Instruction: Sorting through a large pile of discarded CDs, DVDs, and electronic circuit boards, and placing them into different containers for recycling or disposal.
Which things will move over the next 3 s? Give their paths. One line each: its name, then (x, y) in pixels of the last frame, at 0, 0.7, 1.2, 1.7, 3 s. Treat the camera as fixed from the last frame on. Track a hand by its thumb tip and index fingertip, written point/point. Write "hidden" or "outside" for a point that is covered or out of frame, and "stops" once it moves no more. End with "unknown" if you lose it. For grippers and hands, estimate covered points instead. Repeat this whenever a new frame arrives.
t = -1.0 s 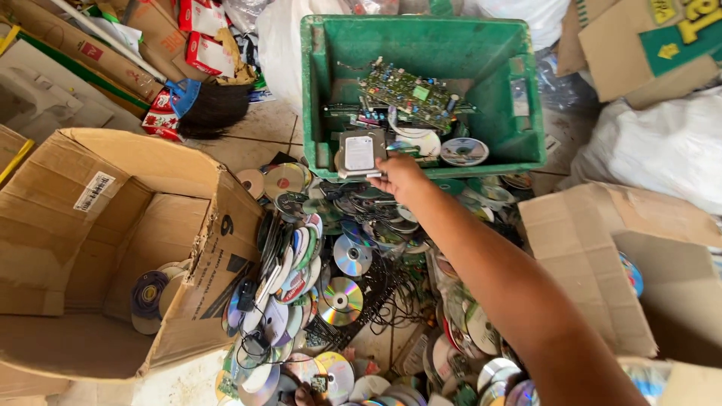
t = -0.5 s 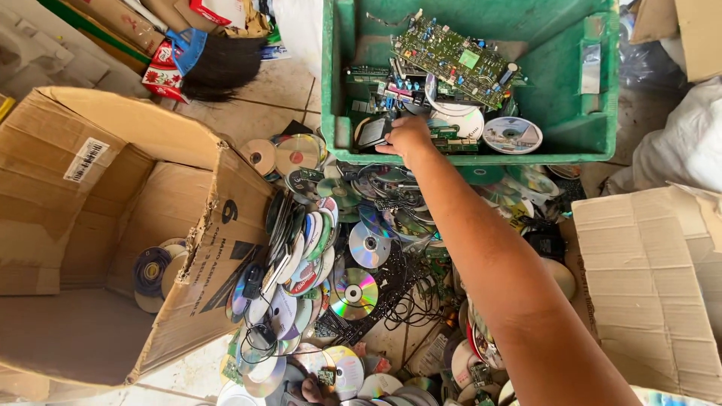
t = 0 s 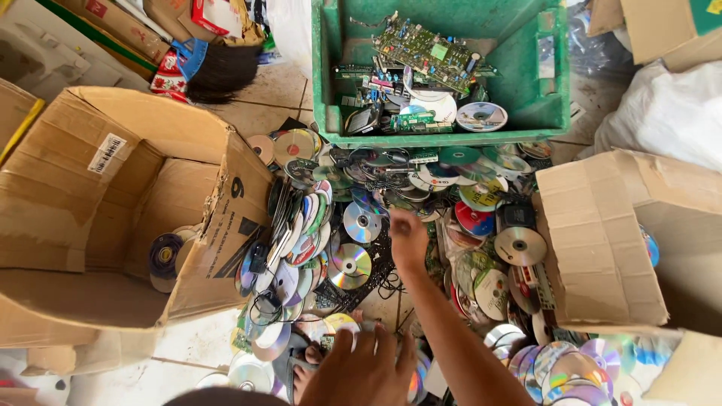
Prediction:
small blue circuit board: hidden hidden hidden (382, 168) (450, 299)
left hand: (409, 365)/(403, 335) outside/(383, 375) unknown
right hand: (395, 225)/(389, 213) (384, 260)/(376, 252) (370, 184)/(362, 179) (368, 172)/(378, 157) (488, 311)/(476, 304)

